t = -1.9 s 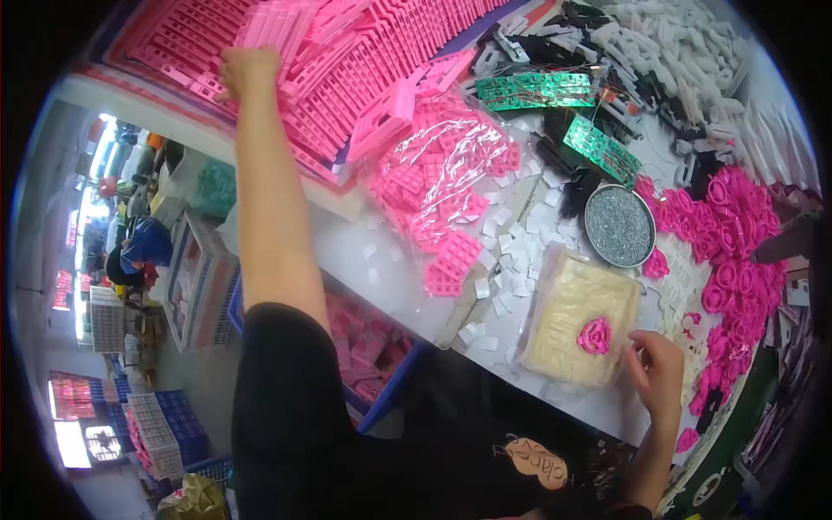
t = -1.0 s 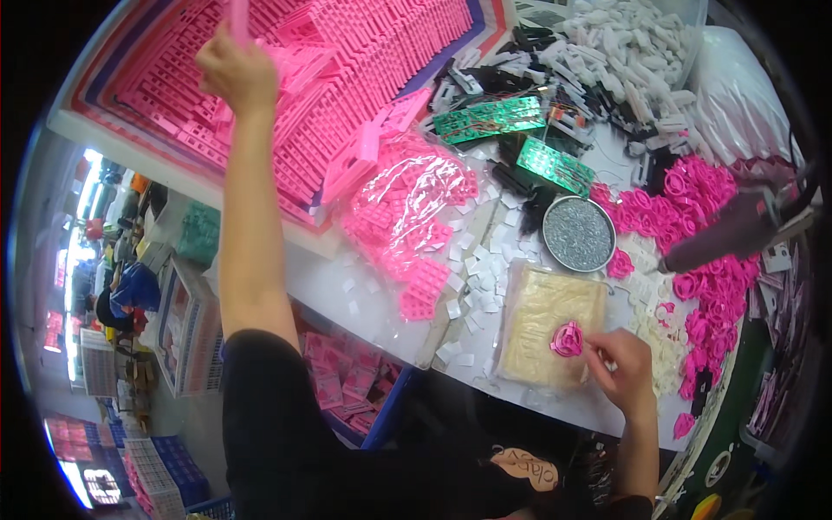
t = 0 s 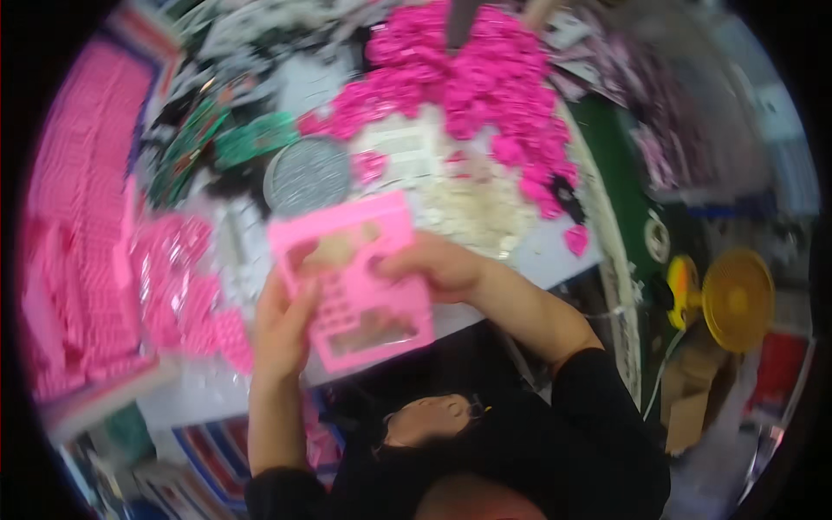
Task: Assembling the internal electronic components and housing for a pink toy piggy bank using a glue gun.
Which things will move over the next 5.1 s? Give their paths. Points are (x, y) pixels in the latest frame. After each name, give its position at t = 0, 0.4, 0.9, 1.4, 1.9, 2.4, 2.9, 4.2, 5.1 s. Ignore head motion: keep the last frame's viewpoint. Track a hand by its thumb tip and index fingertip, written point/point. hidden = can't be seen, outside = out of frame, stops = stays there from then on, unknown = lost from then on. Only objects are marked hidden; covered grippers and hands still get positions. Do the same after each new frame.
pink plastic housing panel: (352, 281) (291, 294) (309, 289) (403, 295) (341, 233) (338, 257) (340, 269) (297, 264) (310, 251)
Hello Kitty printed face card: hidden hidden (667, 113) (385, 324) (316, 277) (321, 283) (333, 293) (298, 288) (308, 271)
left hand: (314, 282)/(308, 244) (246, 303)/(224, 273) (263, 296)/(255, 264) (299, 243)/(361, 238) (268, 284)/(238, 256) (328, 291)/(251, 245) (348, 289)/(260, 250) (208, 277)/(232, 249) (234, 283)/(273, 267)
right hand: (376, 259)/(345, 256) (641, 133)/(644, 127) (688, 133)/(692, 131) (406, 265)/(385, 240) (360, 267)/(349, 210) (354, 308)/(338, 241) (362, 315)/(336, 245) (375, 320)/(350, 273) (379, 313)/(365, 269)

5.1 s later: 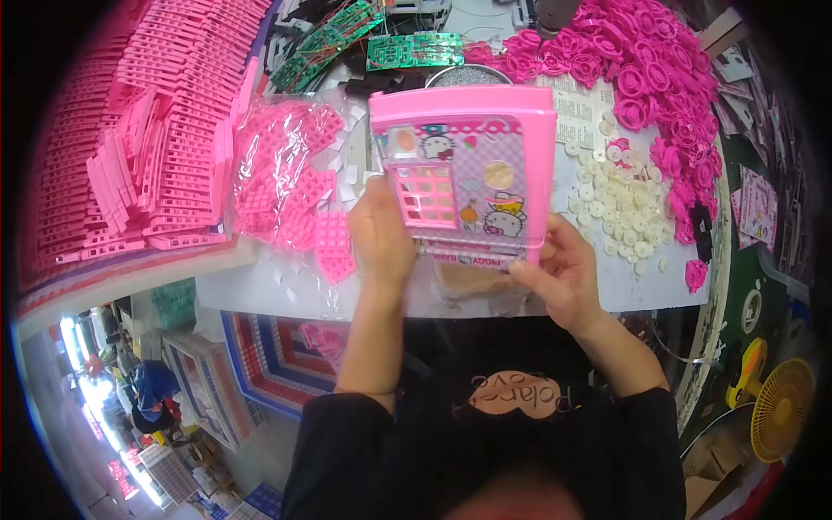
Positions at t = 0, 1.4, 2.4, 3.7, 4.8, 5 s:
pink plastic housing panel: (464, 175) (489, 210) (481, 206) (480, 221) (485, 205) (487, 206)
grey electric screwdriver: (556, 12) (556, 12) (556, 12) hidden (642, 225) (636, 206)
left hand: (366, 180)/(412, 179) (485, 268)/(497, 229) (492, 244)/(489, 226) (463, 115)/(455, 110) (515, 250)/(512, 241) (512, 244)/(508, 228)
right hand: (515, 266)/(515, 215) (548, 244)/(536, 209) (517, 227)/(519, 219) (541, 157)/(554, 139) (561, 245)/(566, 191) (537, 219)/(545, 180)

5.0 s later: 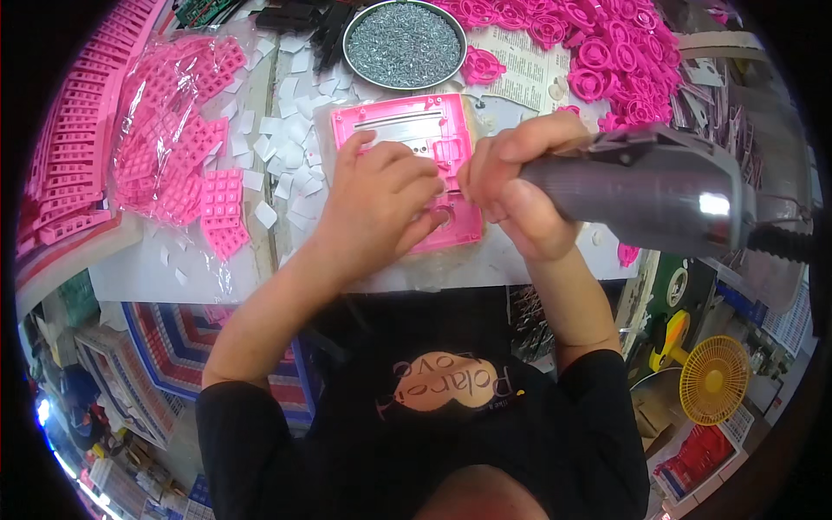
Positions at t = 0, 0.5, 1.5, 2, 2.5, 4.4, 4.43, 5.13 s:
pink plastic housing panel: (413, 162) (405, 158) (404, 186) stops
grey electric screwdriver: (630, 192) (563, 166) (691, 59) stops
pink button keypad: hidden hidden (288, 198) (373, 201) (368, 187) (373, 199) stops
left hand: (438, 208)/(435, 191) (433, 212)/(433, 200) (316, 200)/(305, 158) (320, 214)/(320, 195) (318, 204)/(317, 190) unknown
right hand: (496, 188)/(512, 140) (433, 196)/(451, 164) (327, 179)/(312, 158) (382, 175)/(375, 169) (371, 163)/(366, 155) (378, 230)/(360, 152) (374, 201)/(358, 127) (415, 78)/(416, 80)

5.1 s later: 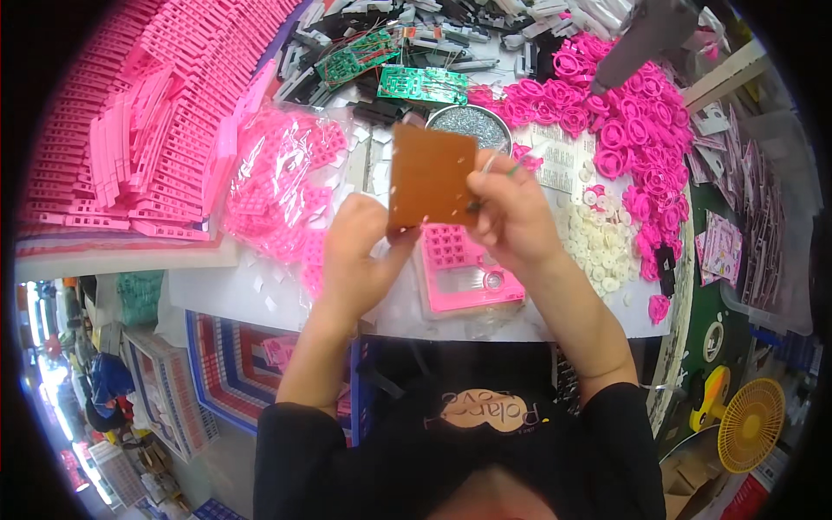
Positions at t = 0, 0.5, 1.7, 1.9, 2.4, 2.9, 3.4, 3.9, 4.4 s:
brown circuit board with wires: (433, 178) (382, 212) (376, 229) (370, 237) (419, 286) (489, 372) (469, 274) (455, 245) (451, 243)
left hand: (406, 241)/(406, 219) (385, 221)/(401, 203) (371, 236)/(396, 218) (371, 253)/(402, 218) (430, 299)/(442, 280) (465, 369)/(481, 356) (460, 327)/(472, 297) (427, 333)/(429, 302) (446, 300)/(448, 262)
right hand: (471, 176)/(472, 177) (466, 183)/(454, 188) (431, 229)/(427, 223) (437, 231)/(427, 237) (560, 292)/(546, 302) (554, 416)/(528, 317) (471, 275)/(452, 253) (452, 241)/(446, 214) (464, 227)/(464, 187)

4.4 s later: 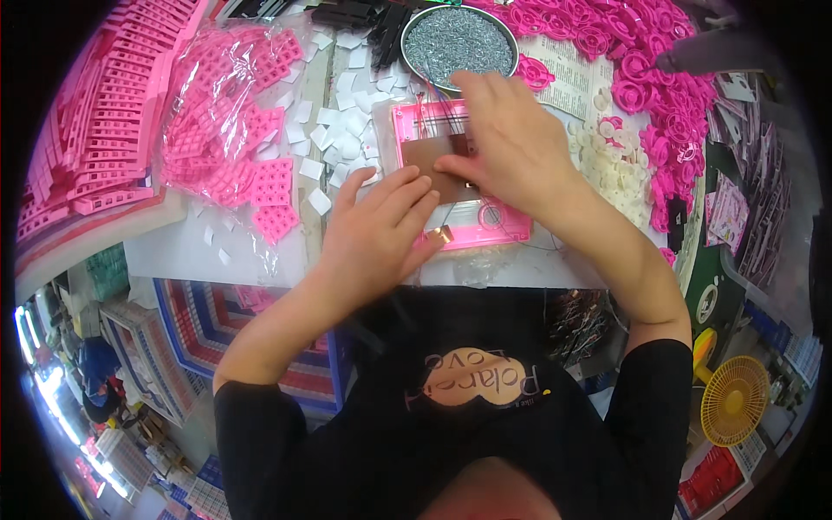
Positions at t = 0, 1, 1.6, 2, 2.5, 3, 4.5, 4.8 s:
grey electric screwdriver: (715, 52) (715, 52) (715, 52) (715, 52) (667, 155) (653, 157) (694, 121) (716, 175)
brown circuit board with wires: (439, 169) (436, 169) (448, 153) (444, 168) (439, 166) stops
left hand: (432, 240)/(435, 194) (466, 52)/(457, 46) (449, 172)/(442, 165) (447, 202)/(441, 195) (447, 204)/(447, 198) (453, 206)/(453, 188) (455, 16)/(434, 23) (463, 123)/(464, 113)
right hand: (456, 150)/(459, 100) (458, 223)/(448, 177) (453, 222)/(447, 181) (761, 132)/(777, 106) (502, 175)/(505, 120) (495, 171)/(503, 132) (574, 110)/(582, 72) (623, 162)/(622, 99)

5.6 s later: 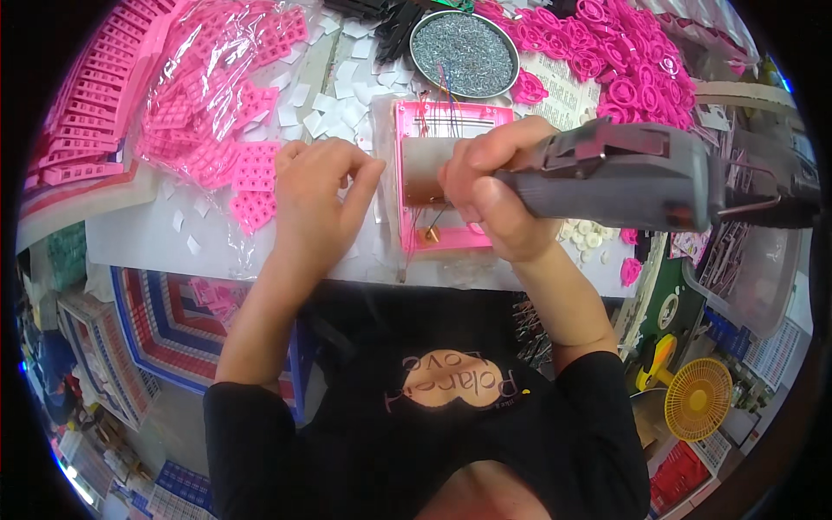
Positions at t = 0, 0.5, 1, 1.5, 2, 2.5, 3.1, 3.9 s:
grey electric screwdriver: (611, 179) (579, 197) (635, 167) (552, 94) (630, 67) (729, 103) stops
left hand: (382, 170)/(367, 179) (414, 206)/(409, 204) (415, 197)/(408, 184) (403, 242)/(401, 236) (420, 233)/(431, 225) (426, 214)/(433, 207) (425, 217)/(431, 193) (425, 219)/(425, 212)
right hand: (469, 186)/(484, 153) (422, 209)/(439, 178) (464, 168)/(468, 127) (387, 132)/(403, 115) (491, 109)/(503, 41) (447, 214)/(434, 198) (444, 206)/(440, 187) (450, 206)/(450, 189)

